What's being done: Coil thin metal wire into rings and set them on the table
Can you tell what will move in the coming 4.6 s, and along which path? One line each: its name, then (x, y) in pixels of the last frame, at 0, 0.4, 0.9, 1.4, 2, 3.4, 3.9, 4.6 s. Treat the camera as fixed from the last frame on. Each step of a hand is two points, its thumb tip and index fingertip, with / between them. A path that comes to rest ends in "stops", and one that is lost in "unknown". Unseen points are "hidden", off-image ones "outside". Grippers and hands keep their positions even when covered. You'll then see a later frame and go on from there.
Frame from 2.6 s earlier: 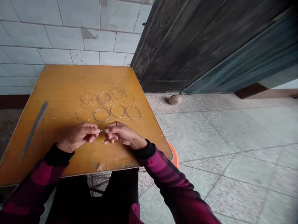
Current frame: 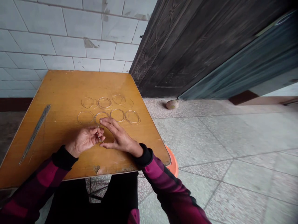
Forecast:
thin metal wire ring: (101, 133) (103, 133) (108, 133) (109, 132) (108, 130) (106, 134) (105, 141) (103, 131)
left hand: (100, 130)/(97, 131) (101, 131)/(100, 132) (100, 130)/(99, 130) (103, 134)/(102, 133) (104, 133)/(102, 135) (102, 135)/(102, 136) (103, 144)/(102, 146) (94, 124)/(108, 130)
right hand: (100, 146)/(99, 121) (101, 144)/(100, 122) (108, 152)/(106, 114) (109, 151)/(105, 121) (113, 134)/(103, 120) (105, 143)/(99, 123) (106, 141)/(102, 141) (108, 129)/(106, 131)

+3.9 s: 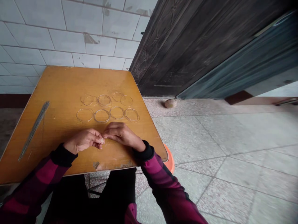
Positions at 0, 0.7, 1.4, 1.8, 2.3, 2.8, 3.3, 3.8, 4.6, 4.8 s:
thin metal wire ring: (104, 138) (103, 127) (97, 132) (97, 127) (94, 131) (95, 125) stops
left hand: (103, 140)/(102, 142) (94, 121)/(108, 127) (91, 117)/(101, 128) (88, 114)/(99, 119) (84, 114)/(96, 122) (81, 114)/(95, 117) (81, 110)/(94, 118) (82, 110)/(95, 116) (82, 110)/(95, 112) (82, 111)/(93, 112)
right hand: (106, 138)/(102, 138) (108, 126)/(106, 128) (103, 126)/(101, 128) (104, 124)/(101, 125) (101, 127)/(99, 127) (100, 125)/(101, 129) (98, 126)/(101, 131) (100, 125)/(101, 127) (99, 125)/(99, 127) (96, 127)/(95, 128)

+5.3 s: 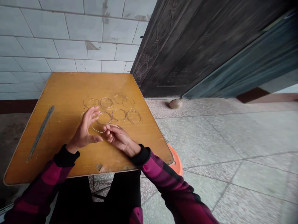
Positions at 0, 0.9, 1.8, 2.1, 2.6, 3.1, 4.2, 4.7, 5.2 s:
thin metal wire ring: (99, 123) (98, 126) (98, 126) (98, 126) (106, 118) (118, 114) stops
left hand: (101, 137)/(97, 110) (104, 133)/(104, 117) (105, 132)/(104, 117) (106, 134)/(103, 115) (101, 128)/(101, 116) (102, 129)/(102, 121) (66, 121)/(65, 117) (47, 135)/(41, 138) unknown
right hand: (104, 126)/(104, 128) (105, 128)/(104, 130) (104, 128)/(105, 129) (104, 127)/(104, 129) (114, 122)/(114, 126) (125, 112)/(124, 114) (106, 160)/(103, 158) (106, 161)/(102, 161) (108, 161)/(105, 160)

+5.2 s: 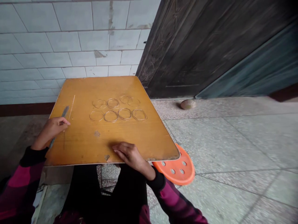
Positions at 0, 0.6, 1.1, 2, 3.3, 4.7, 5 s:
thin metal wire ring: hidden (109, 124) (109, 119) (111, 126) (110, 136) (109, 128) (110, 126)
right hand: (116, 150)/(112, 150) (116, 136)/(109, 131) (128, 131)/(122, 130) (127, 110)/(124, 121) (112, 129)/(121, 138) (109, 137)/(111, 112) (107, 139)/(110, 113)

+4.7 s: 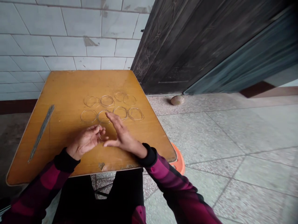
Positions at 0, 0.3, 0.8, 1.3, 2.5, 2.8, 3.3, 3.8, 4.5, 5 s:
thin metal wire ring: (102, 133) (103, 131) (104, 130) (107, 131) (109, 129) (109, 130) (108, 132) (110, 124) (108, 126) (105, 127)
left hand: (100, 128)/(100, 128) (100, 128)/(99, 128) (99, 128)/(99, 131) (100, 129)/(99, 132) (100, 127)/(99, 129) (99, 126)/(98, 127) (96, 121)/(100, 126) (100, 129)/(102, 129) (101, 128)/(103, 132) (100, 126)/(98, 131)
right hand: (103, 146)/(105, 114) (100, 147)/(104, 116) (102, 140)/(104, 117) (101, 142)/(104, 119) (103, 143)/(115, 112) (107, 144)/(111, 111) (112, 120)/(109, 122) (118, 114)/(115, 117) (113, 117)/(111, 120) (111, 120)/(109, 122)

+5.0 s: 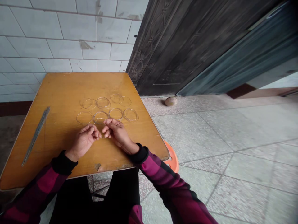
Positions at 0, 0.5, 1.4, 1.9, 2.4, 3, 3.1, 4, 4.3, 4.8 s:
thin metal wire ring: (101, 128) (100, 130) (102, 134) (101, 134) (96, 139) (100, 139) (100, 137) stops
left hand: (95, 127)/(94, 132) (95, 127)/(94, 132) (98, 130)/(97, 133) (92, 124)/(105, 127) (92, 121)/(101, 126) (96, 125)/(104, 133) (97, 126)/(104, 133) (92, 122)/(107, 129) (96, 126)/(107, 131) (97, 132)/(99, 130)
right hand: (106, 121)/(105, 123) (103, 124)/(102, 126) (105, 126)/(101, 126) (104, 128)/(103, 129) (99, 132)/(98, 133) (103, 131)/(100, 131) (103, 131)/(99, 130) (106, 126)/(104, 125) (105, 128)/(105, 131) (106, 129)/(106, 131)

